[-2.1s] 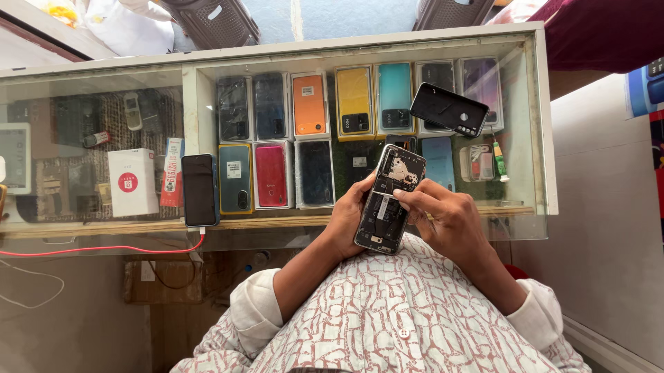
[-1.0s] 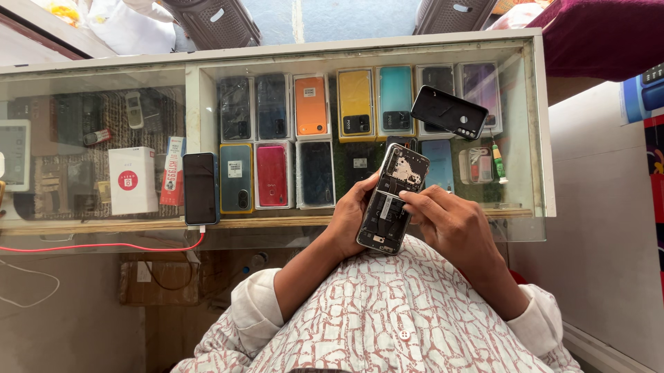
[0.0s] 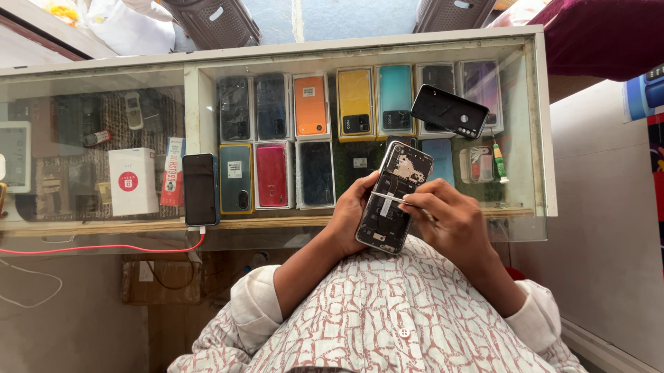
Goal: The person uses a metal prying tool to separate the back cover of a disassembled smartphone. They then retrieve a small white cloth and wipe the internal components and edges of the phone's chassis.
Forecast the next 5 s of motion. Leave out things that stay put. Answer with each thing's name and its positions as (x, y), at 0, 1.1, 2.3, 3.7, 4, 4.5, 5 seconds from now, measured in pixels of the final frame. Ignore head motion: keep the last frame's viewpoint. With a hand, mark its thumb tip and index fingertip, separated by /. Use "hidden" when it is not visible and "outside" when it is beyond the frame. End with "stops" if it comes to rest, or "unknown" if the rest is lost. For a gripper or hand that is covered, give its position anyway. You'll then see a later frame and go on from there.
right hand: (402, 206)/(408, 199) (410, 209)/(398, 191) (410, 205)/(397, 195) (403, 206)/(392, 197) (404, 206)/(403, 194) stops

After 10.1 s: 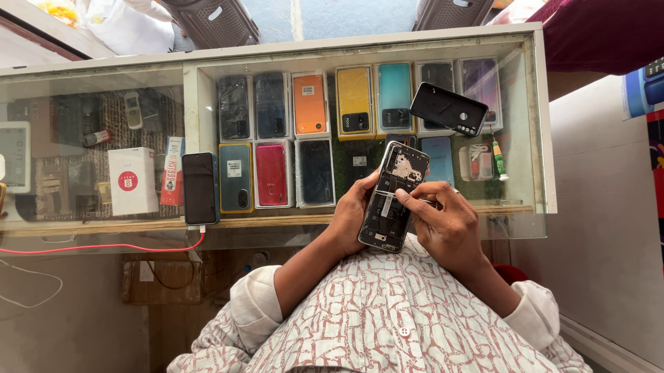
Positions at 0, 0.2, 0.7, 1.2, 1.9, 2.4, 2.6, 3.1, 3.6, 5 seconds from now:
left hand: (371, 172)/(394, 174) (370, 174)/(390, 161) (369, 173)/(390, 166) (371, 173)/(390, 168) (372, 172)/(393, 175) stops
right hand: (412, 209)/(398, 192) (412, 209)/(396, 192) (412, 211)/(394, 188) (411, 211)/(397, 189) (405, 206)/(405, 196) (401, 207)/(407, 193) (413, 201)/(409, 193) (406, 202)/(414, 196) stops

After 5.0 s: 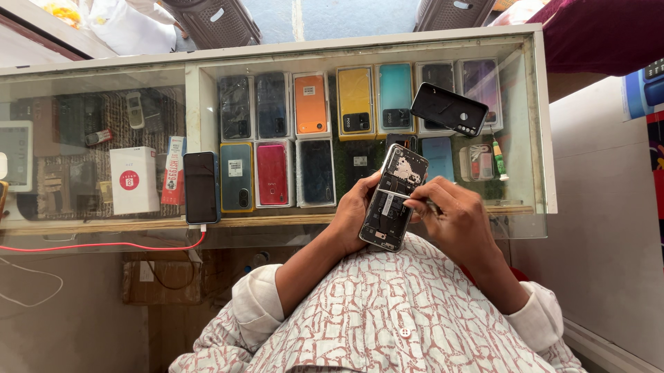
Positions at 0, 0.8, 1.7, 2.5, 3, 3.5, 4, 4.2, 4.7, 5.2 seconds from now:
thin metal prying tool: (408, 197) (406, 196) (407, 195) (406, 196) (406, 198) (413, 191) (409, 196) (398, 203) (403, 206) (398, 217)
left hand: (374, 172)/(394, 180) (374, 169)/(396, 178) (373, 171)/(393, 180) (371, 174)/(395, 180) (373, 171)/(394, 179) (371, 170)/(399, 176) (374, 168)/(394, 172) (374, 173)/(393, 180) (378, 174)/(398, 166) (376, 174)/(396, 170)
right hand: (406, 202)/(416, 197) (403, 202)/(416, 195) (407, 199)/(414, 194) (407, 198)/(415, 193) (404, 204)/(411, 199) (418, 197)/(420, 194) (403, 201)/(407, 195) (396, 202)/(388, 193) (393, 197)/(389, 192) (401, 209)/(386, 198)

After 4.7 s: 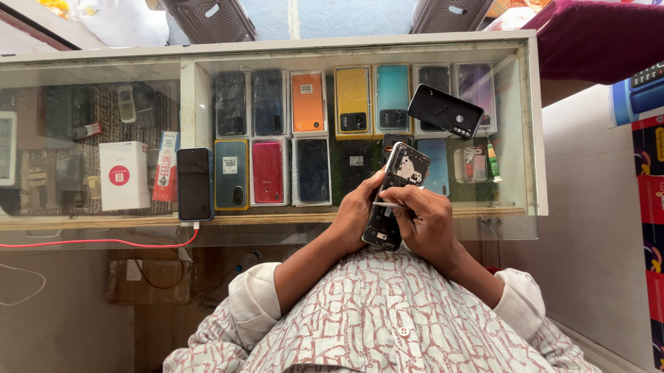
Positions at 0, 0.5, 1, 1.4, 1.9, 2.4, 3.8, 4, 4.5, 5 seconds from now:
opened smartphone chassis: (395, 197) (394, 197) (396, 196) (394, 198) (396, 196) (397, 196) (390, 189) (390, 189) (392, 187) (372, 183)
thin metal prying tool: (399, 206) (395, 216) (405, 211) (394, 218) (404, 217) (418, 207) (382, 216) (381, 214) (378, 210) (424, 182)
left hand: (375, 174)/(394, 167) (372, 174)/(392, 170) (377, 175)/(395, 164) (374, 173)/(395, 167) (379, 175)/(398, 165) (378, 174)/(397, 163) (374, 170)/(389, 149) (374, 170)/(388, 148) (373, 168)/(394, 157) (350, 162)/(385, 152)
right hand: (390, 197)/(386, 192) (398, 209)/(383, 198) (396, 198)/(389, 193) (395, 209)/(382, 199) (391, 202)/(387, 199) (398, 193)/(394, 191) (382, 203)/(385, 196) (379, 204)/(385, 195) (382, 210)/(385, 208) (431, 187)/(417, 194)

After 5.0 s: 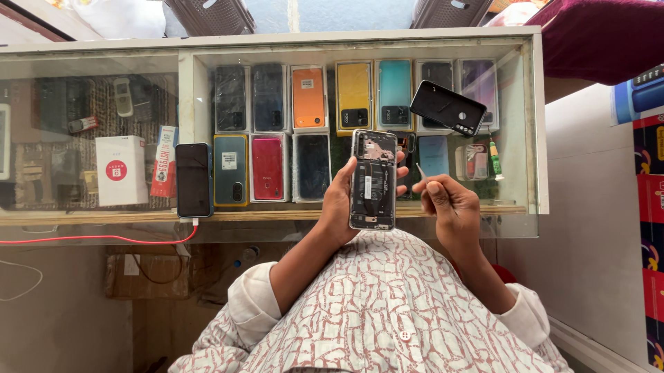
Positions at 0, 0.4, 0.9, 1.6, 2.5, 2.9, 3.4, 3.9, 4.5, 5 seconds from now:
opened smartphone chassis: (373, 180) (363, 178) (383, 189) (372, 186) (350, 192) (357, 192) (377, 169) (375, 146) (410, 175) (379, 207)
thin metal prying tool: (425, 180) (430, 180) (452, 176) hidden hidden hidden (441, 220) (437, 210) (430, 194) (425, 181)
left hand: (352, 159)/(387, 149) (354, 165)/(375, 152) (373, 175)/(392, 162) (359, 173)/(380, 159) (334, 176)/(364, 165) (335, 178)/(367, 164) (344, 149)/(389, 137) (349, 131)/(374, 101) (318, 149)/(414, 138) (343, 145)/(401, 138)
right hand: (433, 185)/(419, 191) (433, 183)/(427, 166) (448, 160)/(444, 167) (435, 159)/(437, 171) (458, 162)/(449, 177) (446, 163)/(445, 171) (437, 182)/(435, 184) (432, 167)/(416, 176) (451, 135)/(442, 152) (435, 156)/(410, 156)

